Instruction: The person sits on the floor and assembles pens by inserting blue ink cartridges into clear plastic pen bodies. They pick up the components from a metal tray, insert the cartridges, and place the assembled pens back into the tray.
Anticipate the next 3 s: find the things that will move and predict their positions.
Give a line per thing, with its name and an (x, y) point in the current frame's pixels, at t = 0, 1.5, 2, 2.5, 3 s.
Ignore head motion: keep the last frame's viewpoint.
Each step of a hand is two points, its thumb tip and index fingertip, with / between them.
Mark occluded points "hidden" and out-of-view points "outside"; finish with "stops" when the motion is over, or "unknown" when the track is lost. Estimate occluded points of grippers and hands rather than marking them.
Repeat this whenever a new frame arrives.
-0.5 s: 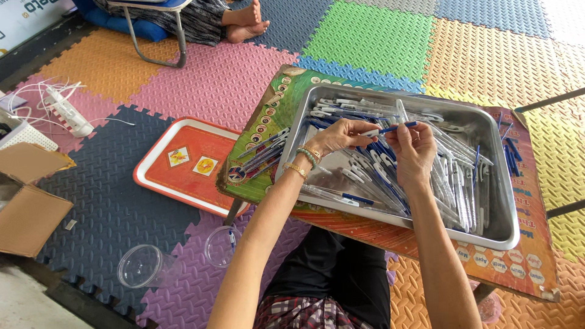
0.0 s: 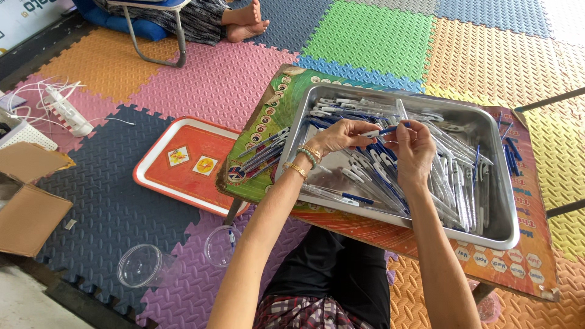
blue and clear plastic pen: (385, 131) (386, 132) (382, 127) (375, 125) (356, 128)
left hand: (373, 143)/(382, 129) (377, 145)/(383, 132) (378, 141)/(382, 128) (374, 129)/(379, 114) (360, 130)/(362, 123)
right hand: (402, 124)/(404, 121) (397, 127)/(399, 119) (388, 129)/(393, 123) (378, 132)/(396, 116) (354, 173)/(358, 165)

